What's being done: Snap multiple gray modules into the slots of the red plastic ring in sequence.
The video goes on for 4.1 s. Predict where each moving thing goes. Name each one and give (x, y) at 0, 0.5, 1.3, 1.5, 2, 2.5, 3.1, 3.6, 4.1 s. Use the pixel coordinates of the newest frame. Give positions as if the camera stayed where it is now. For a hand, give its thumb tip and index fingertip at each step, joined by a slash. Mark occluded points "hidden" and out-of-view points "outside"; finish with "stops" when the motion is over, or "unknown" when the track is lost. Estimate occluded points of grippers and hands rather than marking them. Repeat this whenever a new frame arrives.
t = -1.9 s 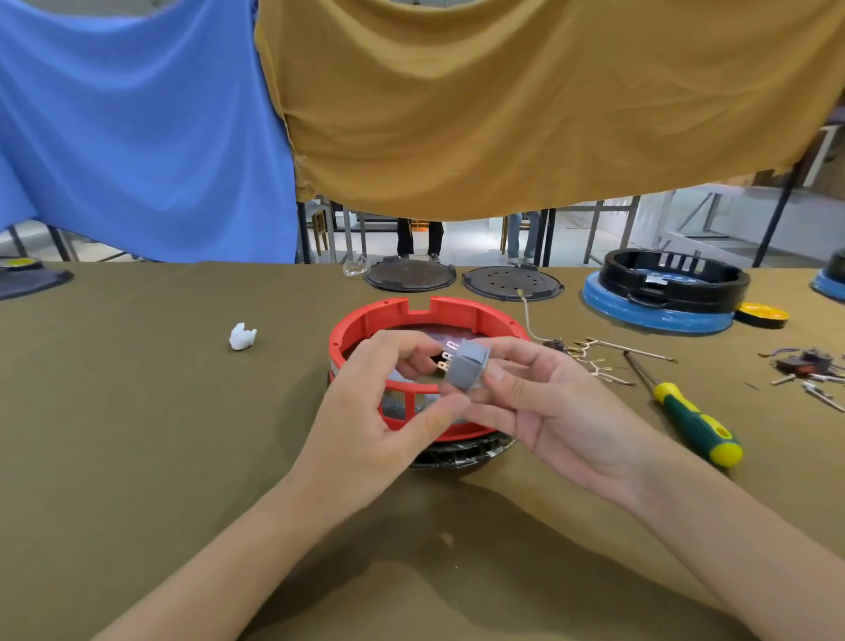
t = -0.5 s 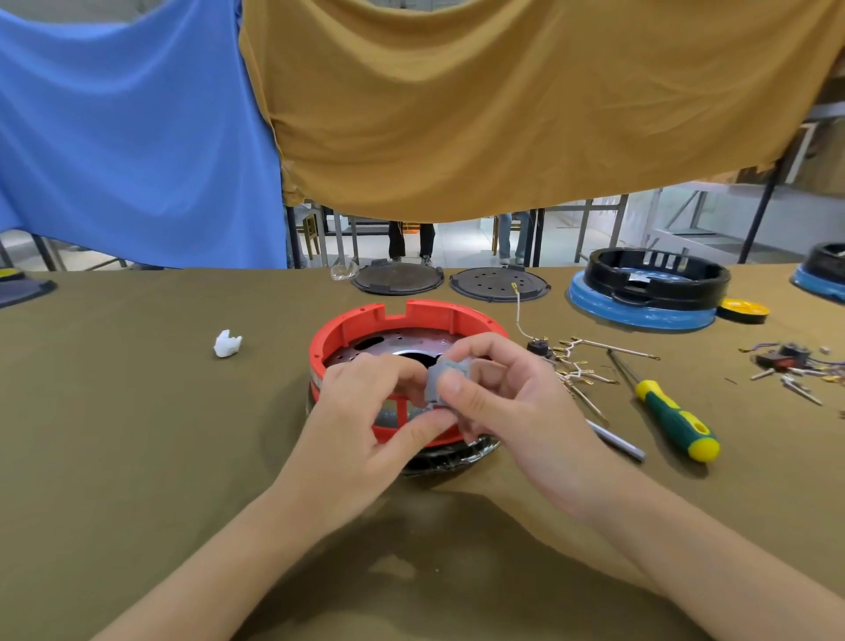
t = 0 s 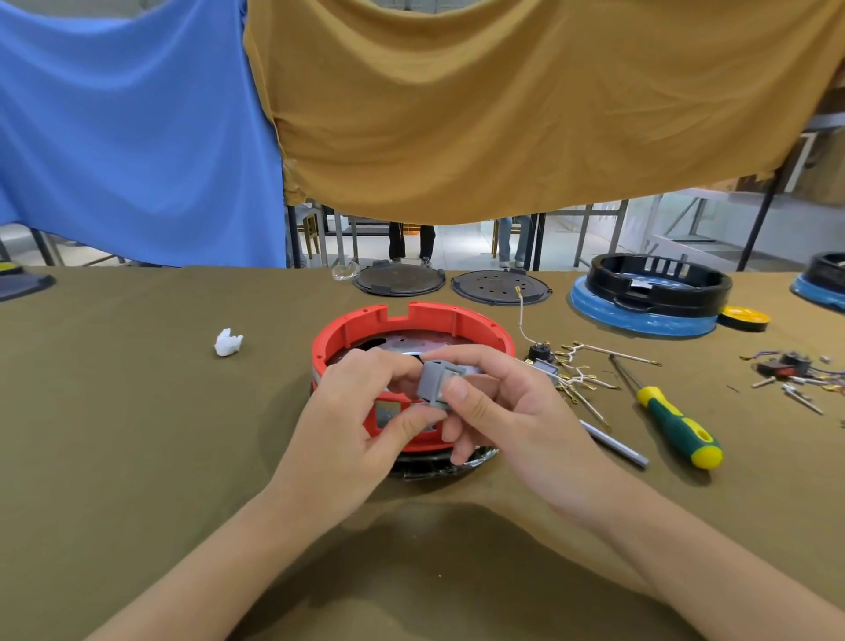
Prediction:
red plastic ring housing: (412, 374) (410, 379) (401, 381) (401, 383) (397, 384) (408, 386) (413, 389) stops
gray switch module: (444, 383) (471, 358) (443, 422) (444, 422) (438, 424) (440, 433) (438, 440) stops
left hand: (437, 402)/(430, 373) (393, 395)/(408, 402) (415, 409)/(415, 402) (430, 418)/(418, 403) (432, 416)/(415, 413) (427, 421)/(410, 420) stops
right hand: (448, 385)/(422, 364) (483, 353)/(445, 350) (452, 415)/(452, 411) (445, 415)/(452, 410) (438, 422)/(458, 395) (449, 414)/(445, 396) (444, 422)/(451, 408) (440, 422)/(445, 411) (440, 421)/(444, 407)

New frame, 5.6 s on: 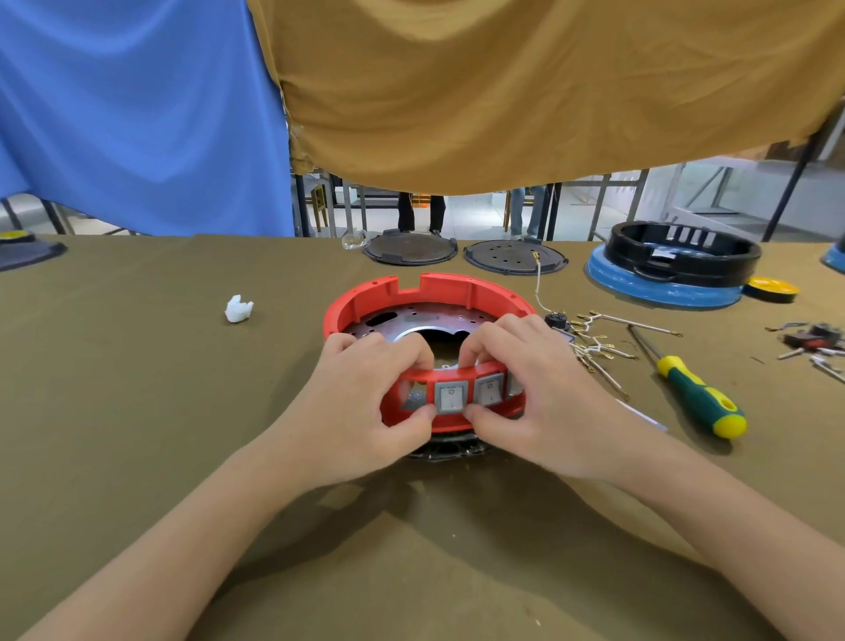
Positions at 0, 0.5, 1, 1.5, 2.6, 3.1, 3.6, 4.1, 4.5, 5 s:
red plastic ring housing: (430, 354) (430, 355) (433, 347) (426, 345) (426, 338) (425, 342) (425, 342) (416, 342) stops
gray switch module: (450, 397) (453, 397) (464, 382) stops
gray switch module: hidden hidden hidden (559, 344) (537, 311) (468, 356) (461, 339) (479, 326) (459, 373) (451, 369)
left hand: (437, 408)/(426, 387) (437, 381)/(424, 388) (429, 377)/(421, 373) (414, 372)/(418, 360) (433, 363)/(434, 347) (459, 363)/(460, 342) (427, 339)/(438, 356) (421, 370)/(434, 356) (409, 373)/(423, 361) (444, 380)/(443, 350)
right hand: (463, 409)/(463, 376) (460, 378)/(462, 373) (478, 343)/(467, 345) (583, 356)/(539, 317) (550, 275)/(505, 306) (483, 327)/(455, 348) (466, 352)/(446, 319) (489, 332)/(468, 310) (453, 389)/(453, 354) (468, 379)/(448, 345)

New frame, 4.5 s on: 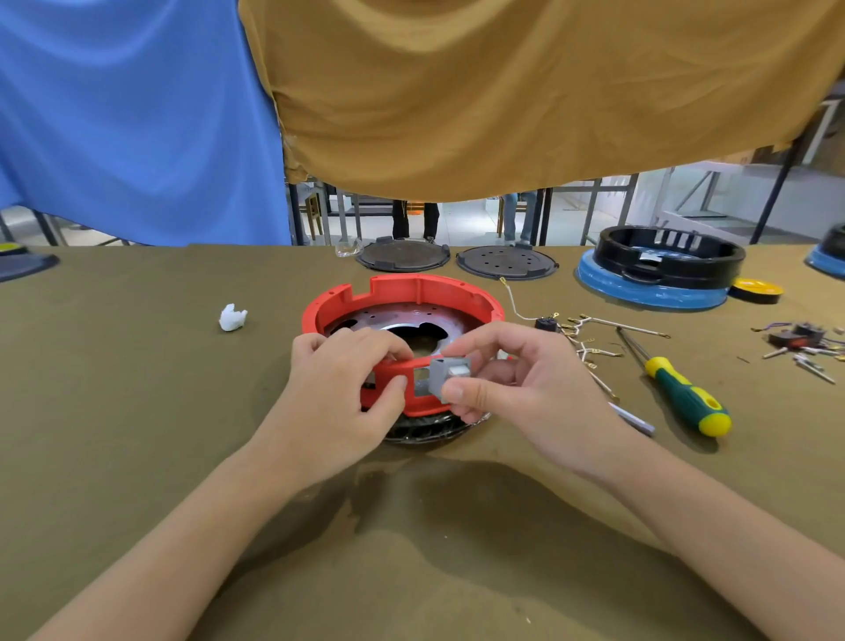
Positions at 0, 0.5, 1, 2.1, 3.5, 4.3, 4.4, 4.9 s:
gray switch module: (449, 377) (439, 373) (407, 327) (442, 373) (430, 401) (437, 400) stops
left hand: (401, 378)/(415, 366) (435, 384)/(434, 355) (390, 331)/(408, 320) (434, 372)/(445, 342) (431, 394)/(425, 375) (428, 382)/(426, 382) (429, 382)/(425, 384) (425, 374)/(419, 384)
right hand: (444, 393)/(444, 359) (459, 383)/(439, 350) (527, 283)/(482, 299) (466, 358)/(452, 352) (440, 407)/(452, 388) (446, 384)/(450, 351) (449, 384)/(443, 347) (447, 372)/(445, 354)

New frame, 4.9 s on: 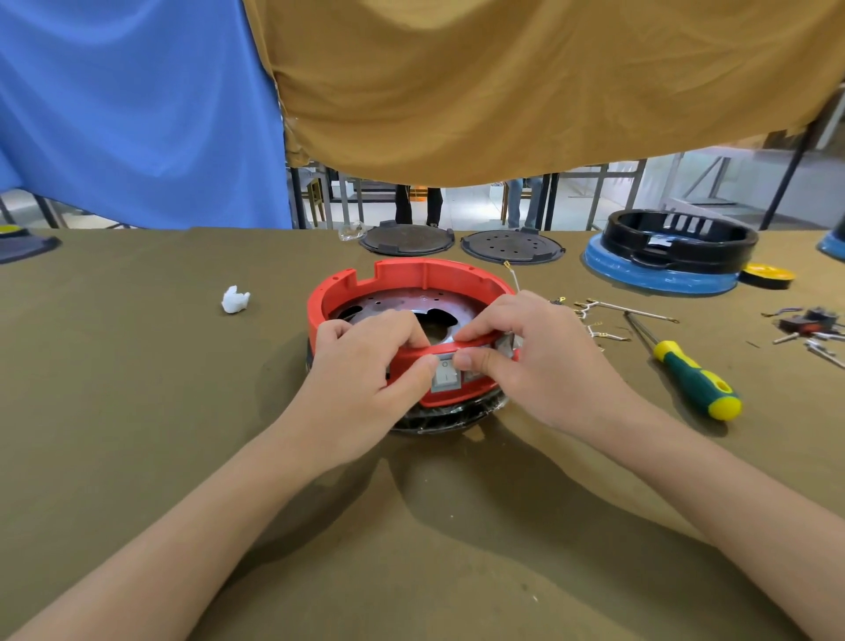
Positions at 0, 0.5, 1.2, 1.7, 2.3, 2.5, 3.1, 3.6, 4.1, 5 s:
red plastic ring housing: (415, 336) (415, 333) (421, 340) (420, 338) (424, 339) (424, 342) (434, 340) (434, 340) (435, 336) (444, 336)
gray switch module: (445, 373) (443, 369) (438, 379) (427, 378) (382, 372) stops
black plug: (555, 308) (555, 308) (555, 308) (555, 308) (555, 308) (555, 308) (555, 308) (555, 308) (558, 290) (562, 264)
left hand: (431, 353)/(425, 365) (432, 385)/(431, 351) (427, 370)/(422, 366) (408, 370)/(405, 367) (403, 378)/(396, 359) (433, 386)/(420, 368) (420, 376)/(418, 360) (431, 371)/(428, 362) (434, 363)/(438, 350) (403, 325)/(403, 340)
right hand: (453, 353)/(450, 335) (461, 379)/(450, 334) (450, 362)/(454, 349) (445, 363)/(446, 335) (440, 370)/(449, 351) (459, 374)/(448, 354) (466, 371)/(454, 347) (467, 369)/(466, 354) (487, 313)/(484, 323) (567, 261)/(557, 247)

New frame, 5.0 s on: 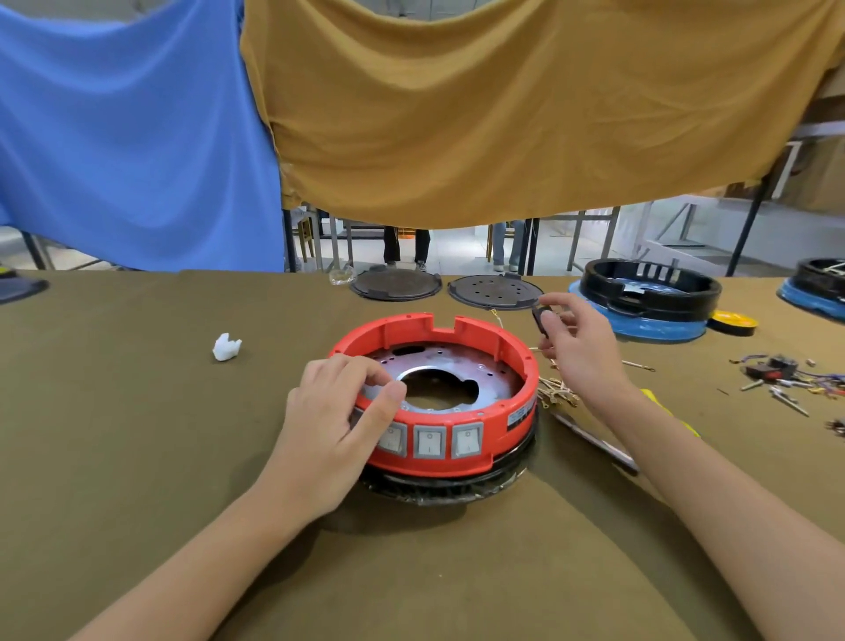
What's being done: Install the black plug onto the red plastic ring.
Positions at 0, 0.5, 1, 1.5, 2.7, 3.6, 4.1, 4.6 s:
red plastic ring housing: (433, 393) (438, 429) (436, 438) (442, 442) stops
black plug: (543, 317) (518, 286) (488, 308) (433, 315) (434, 321) (433, 332) stops
left hand: (394, 383)/(393, 394) (345, 377)/(353, 381) (374, 351)/(402, 336) (417, 332)/(425, 311) (405, 339)/(418, 329) (416, 335)/(422, 338) (415, 335)/(418, 343) (413, 335)/(417, 343)
right hand: (547, 314)/(538, 301) (523, 283)/(501, 286) (499, 281)/(470, 317) (440, 295)/(414, 323) (440, 320)/(436, 312) (433, 335)/(440, 328) (446, 334)/(435, 328) (446, 334)/(438, 327)

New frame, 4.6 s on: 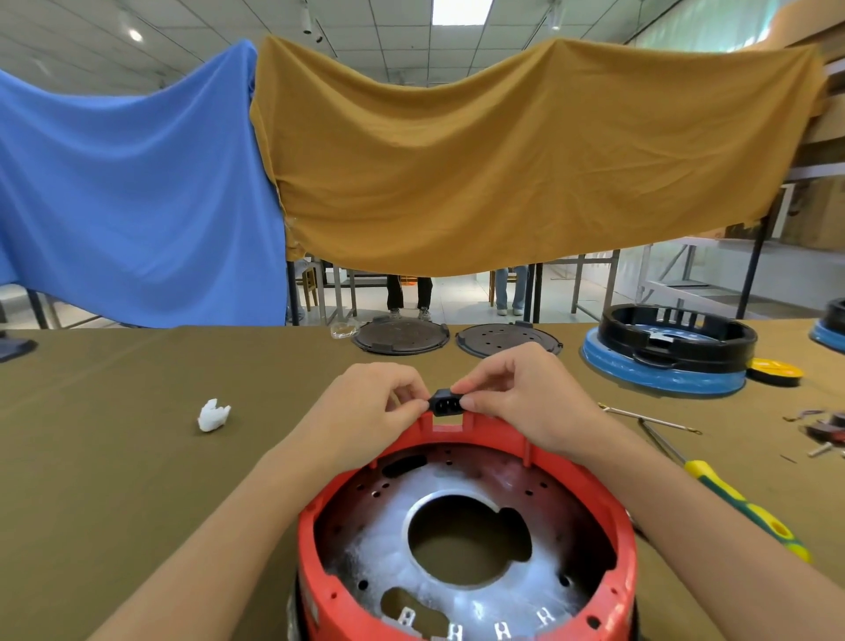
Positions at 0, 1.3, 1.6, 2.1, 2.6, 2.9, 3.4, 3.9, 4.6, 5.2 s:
black plug: (445, 403) (447, 404) (448, 406) (445, 410) (447, 409) (443, 408) (487, 348) (450, 373) (431, 369) (447, 398)
left hand: (423, 402)/(428, 411) (423, 399)/(426, 409) (423, 398)/(432, 404) (417, 405)/(433, 408) (419, 422)/(429, 409) (425, 417)/(422, 413) (429, 417)/(425, 417) (429, 406)/(431, 379) (411, 381)/(422, 379) (421, 414)/(429, 408)
right hand: (461, 399)/(452, 392) (469, 400)/(457, 397) (471, 395)/(454, 395) (458, 401)/(434, 394) (442, 418)/(422, 396) (427, 423)/(438, 415) (473, 348)/(459, 341) (445, 342)/(425, 375) (434, 363)/(427, 364) (440, 377)/(431, 392)

